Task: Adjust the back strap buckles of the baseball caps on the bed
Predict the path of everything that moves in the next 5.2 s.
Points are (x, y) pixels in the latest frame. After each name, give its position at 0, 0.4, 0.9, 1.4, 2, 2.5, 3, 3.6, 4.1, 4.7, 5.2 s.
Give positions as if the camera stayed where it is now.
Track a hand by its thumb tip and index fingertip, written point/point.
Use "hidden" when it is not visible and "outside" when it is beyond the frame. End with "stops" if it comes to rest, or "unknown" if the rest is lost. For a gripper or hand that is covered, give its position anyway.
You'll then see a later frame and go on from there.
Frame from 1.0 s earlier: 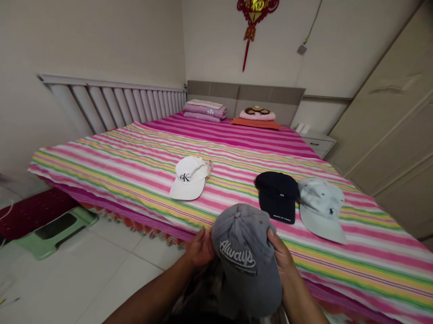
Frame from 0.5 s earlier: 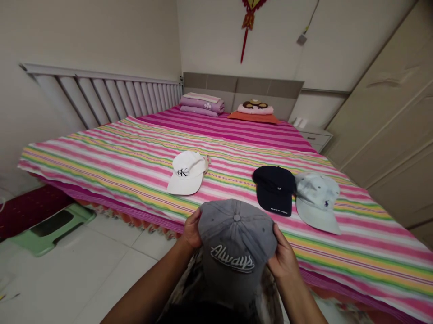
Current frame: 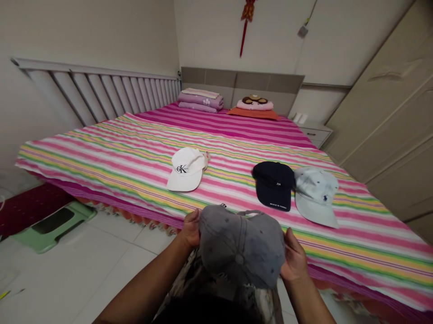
gray "Always" baseball cap: (241, 248) (243, 272) (254, 288) (253, 287) (250, 284) (247, 283) (245, 283) (244, 285) (249, 281) (254, 265) (254, 264)
left hand: (203, 213)/(219, 211) (216, 227)/(229, 215) (250, 235)/(251, 229) (251, 231)/(252, 225) (248, 228)/(247, 222) (245, 227)/(243, 222) (244, 227)/(241, 222) (249, 225)/(243, 229) (240, 224)/(237, 227) (246, 220)/(241, 221) (253, 231)/(252, 218)
right hand: (285, 229)/(273, 229) (291, 251)/(271, 236) (296, 241)/(287, 249) (271, 232)/(266, 238) (255, 226)/(254, 237) (252, 227)/(253, 237) (252, 224)/(251, 225) (245, 237)/(246, 221) (249, 239)/(254, 238) (257, 229)/(258, 225) (265, 230)/(271, 231)

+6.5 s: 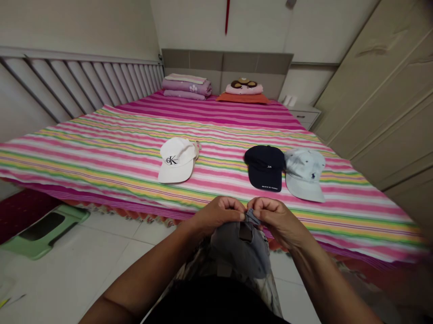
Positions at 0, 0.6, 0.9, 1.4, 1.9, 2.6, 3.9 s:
left hand: (245, 216)/(242, 216) (245, 217)/(242, 218) (246, 220)/(243, 222) (238, 212)/(236, 212) (235, 212)/(233, 208) (233, 206)/(231, 209) (237, 213)/(235, 215)
right hand: (253, 212)/(259, 216) (252, 218)/(257, 219) (250, 224)/(256, 224) (241, 223)/(238, 203) (239, 219)/(235, 208) (242, 217)/(241, 210) (237, 223)/(235, 214)

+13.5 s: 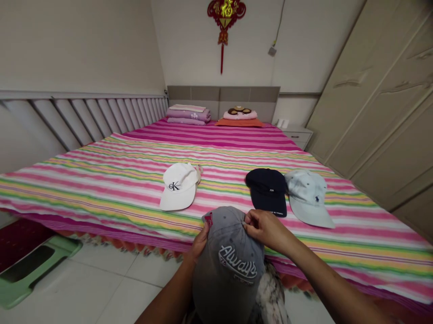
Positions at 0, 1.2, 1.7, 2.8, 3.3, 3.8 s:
gray "Always" baseball cap: (229, 261) (231, 204) (235, 186) (231, 187) (231, 190) (230, 191)
left hand: (210, 221)/(225, 220) (214, 183)/(229, 185) (221, 175)/(221, 173) unknown
right hand: (247, 226)/(250, 228) (244, 173)/(244, 175) (232, 162)/(236, 162) (242, 203)/(249, 206) (244, 208)/(248, 209) (243, 221)/(243, 225)

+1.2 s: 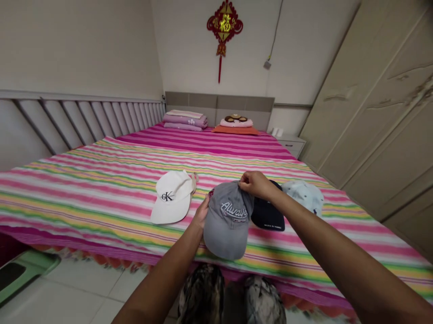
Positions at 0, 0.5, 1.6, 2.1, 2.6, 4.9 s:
gray "Always" baseball cap: (228, 218) (232, 196) (229, 196) (228, 200) stops
white CK baseball cap: (172, 196) (172, 196) (172, 196) (172, 196) (172, 196) (174, 182)
left hand: (211, 194)/(225, 196) (217, 184)/(218, 182) unknown
right hand: (242, 185)/(241, 187) (229, 171)/(233, 172) (240, 216)/(246, 219) (241, 221)/(245, 222) (240, 236)/(240, 240) (242, 282)/(244, 291)

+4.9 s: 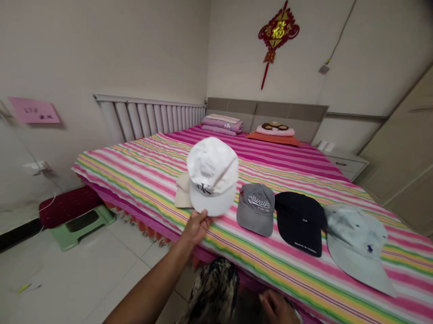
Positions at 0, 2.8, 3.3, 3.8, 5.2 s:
white CK baseball cap: (212, 176) hidden hidden (266, 284) (256, 314)

